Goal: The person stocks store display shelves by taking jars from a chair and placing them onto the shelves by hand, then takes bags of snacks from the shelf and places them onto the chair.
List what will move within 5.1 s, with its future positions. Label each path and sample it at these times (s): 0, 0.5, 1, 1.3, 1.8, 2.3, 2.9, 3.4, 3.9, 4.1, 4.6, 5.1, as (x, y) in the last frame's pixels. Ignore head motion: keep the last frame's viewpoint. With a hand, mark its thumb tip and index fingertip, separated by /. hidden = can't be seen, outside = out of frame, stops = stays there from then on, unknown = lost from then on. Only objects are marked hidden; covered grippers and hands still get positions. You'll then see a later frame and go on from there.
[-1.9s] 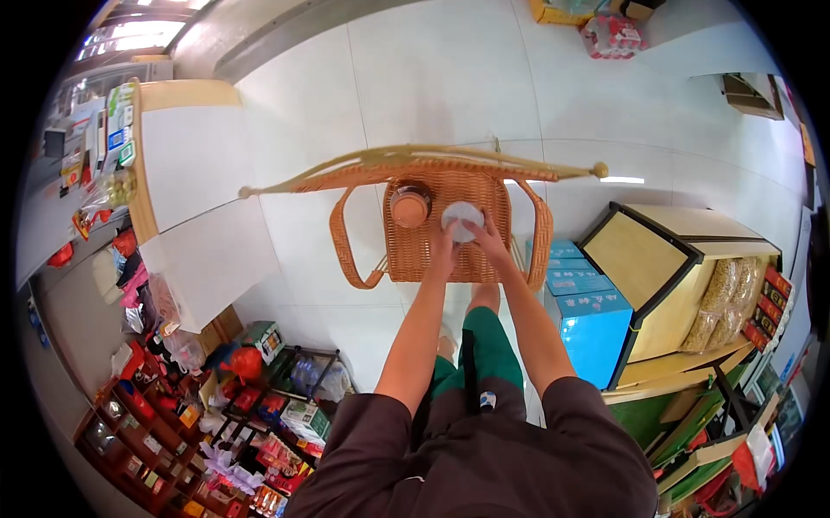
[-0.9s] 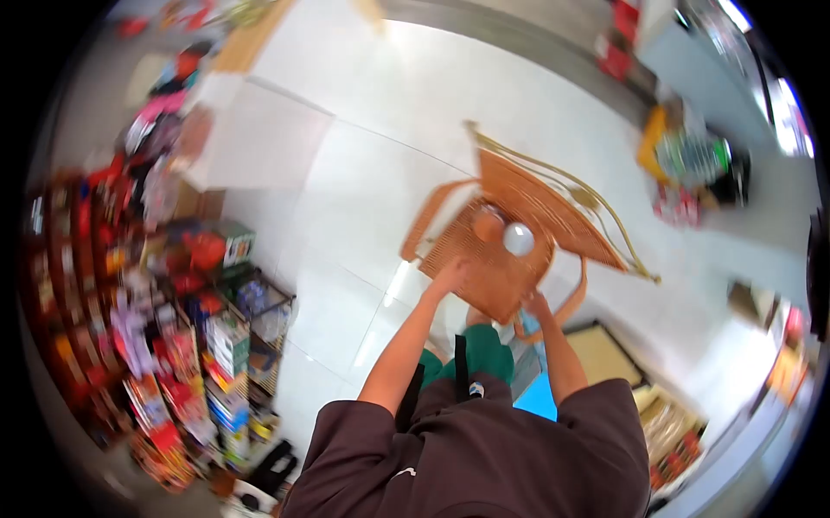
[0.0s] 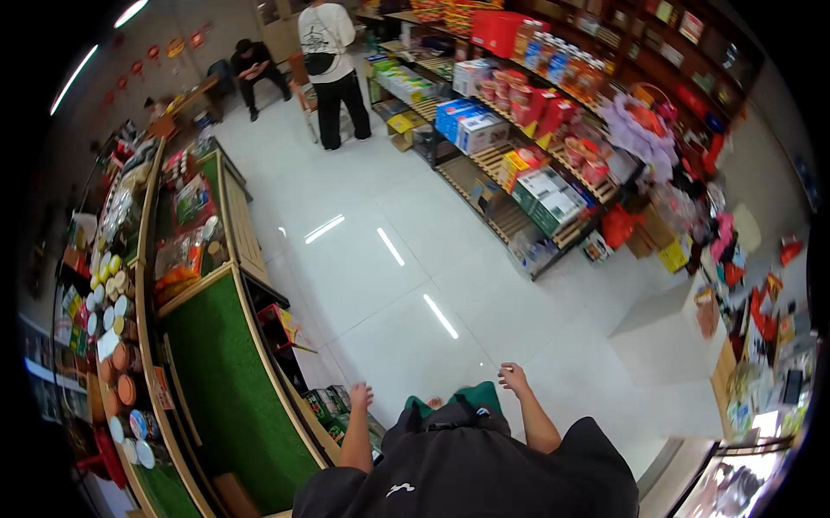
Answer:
small jar with plain white lid: hidden hidden (129, 212) (129, 212) (129, 212) (129, 212) (129, 212) (128, 213) (130, 184) (160, 183) (260, 168) (314, 188)
left hand: (366, 383)/(368, 385) (352, 386)/(353, 393) (317, 300)/(316, 305) (312, 347)/(319, 354) (248, 278)/(253, 284) (188, 213)/(187, 222) (123, 203)/(122, 217) (120, 206)/(123, 220) (134, 168)/(123, 189) (163, 162)/(157, 187) (256, 147)/(268, 165) (305, 165)/(329, 181)
right hand: (502, 371)/(502, 367) (490, 359)/(491, 359) (350, 203)/(350, 198) (349, 223)/(352, 225) (305, 202)/(311, 204) (187, 189)/(190, 198) (124, 193)/(129, 200) (125, 208)/(128, 219) (127, 181)/(127, 200) (154, 180)/(160, 195) (247, 170)/(261, 185) (298, 188)/(323, 206)

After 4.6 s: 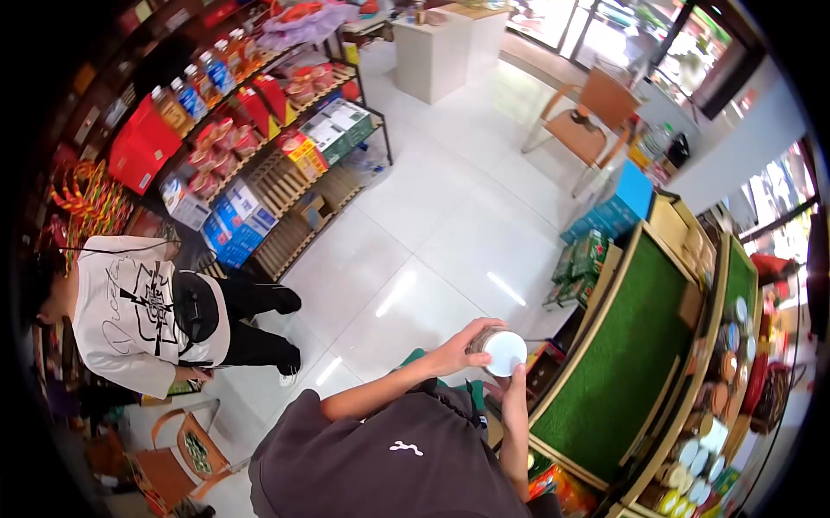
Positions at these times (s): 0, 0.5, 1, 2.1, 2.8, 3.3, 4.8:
small jar with plain white lid: (501, 352) (510, 233) (575, 177) (609, 115) (612, 126) (604, 130) hidden
left hand: (493, 359)/(505, 324) (512, 228)/(503, 207) (578, 168)/(565, 153) (612, 106)/(608, 113) (614, 121)/(609, 121) (608, 126)/(603, 126) (608, 206)/(606, 214)
right hand: (522, 363)/(507, 352) (534, 234)/(511, 231) (591, 172)/(569, 178) (621, 112)/(615, 122) (618, 120)/(613, 130) (610, 125)/(607, 138) (489, 161)/(487, 163)

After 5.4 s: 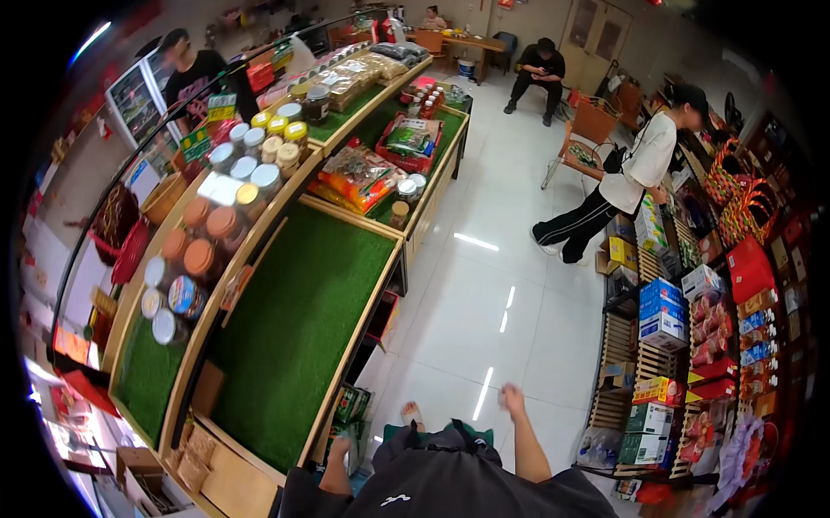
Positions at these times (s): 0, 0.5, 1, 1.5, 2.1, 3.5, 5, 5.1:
dark jar with silver lid: (316, 102) (316, 102) (316, 102) (316, 102) (316, 96) (558, 197) outside outside
left hand: (351, 435)/(349, 439) (413, 313)/(407, 311) (397, 318)/(390, 327) (402, 177)/(399, 179) (321, 100)/(313, 111) (557, 210)/(541, 237) outside outside
right hand: (503, 390)/(501, 390) (510, 356)/(509, 362) (520, 284)/(519, 292) (443, 174)/(441, 181) (320, 95)/(318, 105) (537, 200)/(523, 236) outside outside

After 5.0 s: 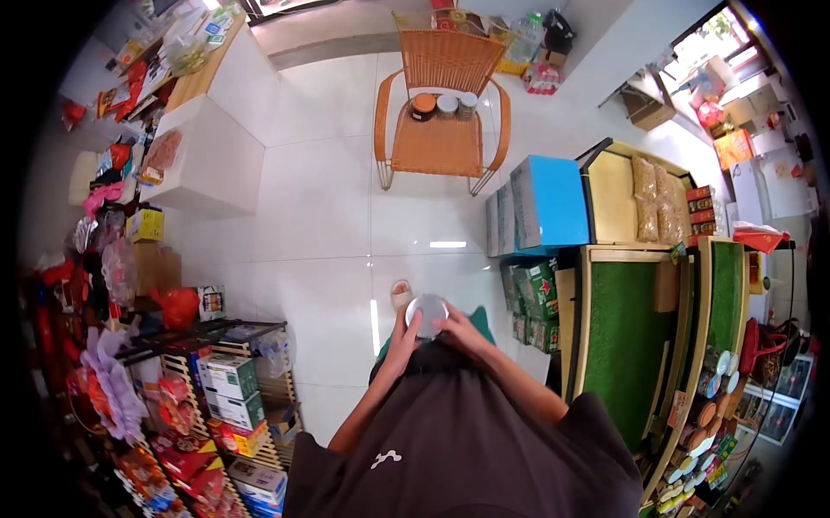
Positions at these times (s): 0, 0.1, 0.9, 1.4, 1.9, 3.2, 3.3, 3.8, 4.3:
dark jar with silver lid: (427, 316) (421, 277) (435, 87) (438, 81) (438, 76) (454, 144) hidden hidden hidden
left hand: (418, 315)/(416, 304) (412, 283)/(410, 272) (415, 121)/(410, 128) (415, 111)/(409, 118) (413, 110)/(405, 118) (509, 308)/(510, 305) (494, 360)/(498, 357) (505, 333)/(502, 323) (526, 434)/(525, 427)
right hand: (437, 322)/(440, 302) (431, 289)/(434, 277) (424, 113)/(427, 119) (418, 113)/(424, 119) (417, 116)/(426, 123) (368, 391)/(365, 387) (371, 406)/(370, 401) (373, 408)/(369, 401) (476, 490)/(472, 485)

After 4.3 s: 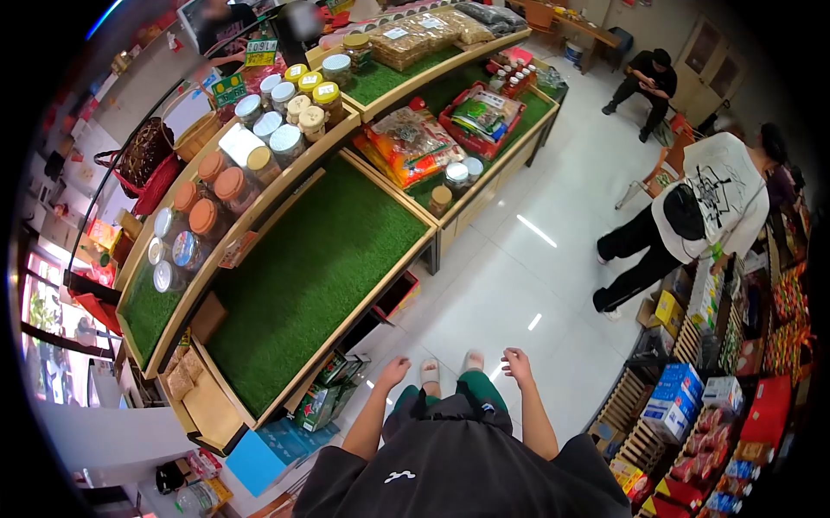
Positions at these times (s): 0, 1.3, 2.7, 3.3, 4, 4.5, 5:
jar with patterned white lid: (337, 70) (337, 70) (352, 58) (482, 98) (481, 131) (476, 225) (452, 330)
left hand: (409, 364)/(406, 361) (436, 133)/(430, 129) (358, 59)/(346, 74) (480, 100)/(463, 104) (480, 133)/(464, 146) (475, 239)/(463, 245) (454, 343)/(444, 346)
right hand: (506, 353)/(506, 352) (486, 159)/(483, 166) (357, 58)/(364, 64) (487, 97)/(478, 99) (482, 130)/(472, 139) (472, 213)/(462, 228) (442, 321)/(434, 328)

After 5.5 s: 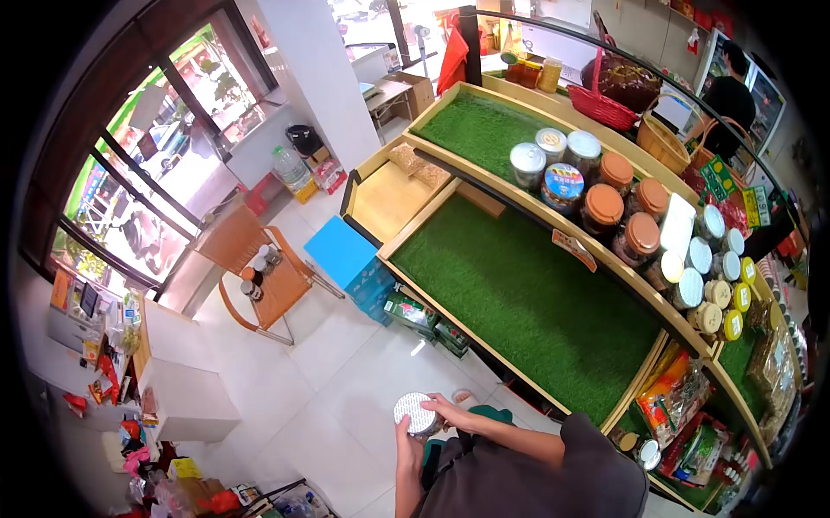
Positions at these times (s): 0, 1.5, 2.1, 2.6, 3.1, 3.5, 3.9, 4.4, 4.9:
jar with patterned white lid: (416, 414) (240, 289) (255, 271) (256, 268) (257, 269) (252, 264) (252, 264) hidden hidden
left hand: (404, 419)/(412, 409) (241, 297)/(253, 303) (257, 280)/(263, 285) (258, 278)/(266, 279) (262, 283)/(269, 286) (251, 294)/(256, 300) (284, 293)/(289, 298) (361, 342)/(366, 345) (384, 345)/(381, 345)
right hand: (424, 404)/(426, 399) (246, 285)/(253, 294) (256, 270)/(266, 275) (259, 273)/(269, 271) (262, 272)/(271, 271) (258, 261)/(267, 264) (322, 363)/(329, 361) (333, 458)/(335, 453) (403, 474)/(405, 474)

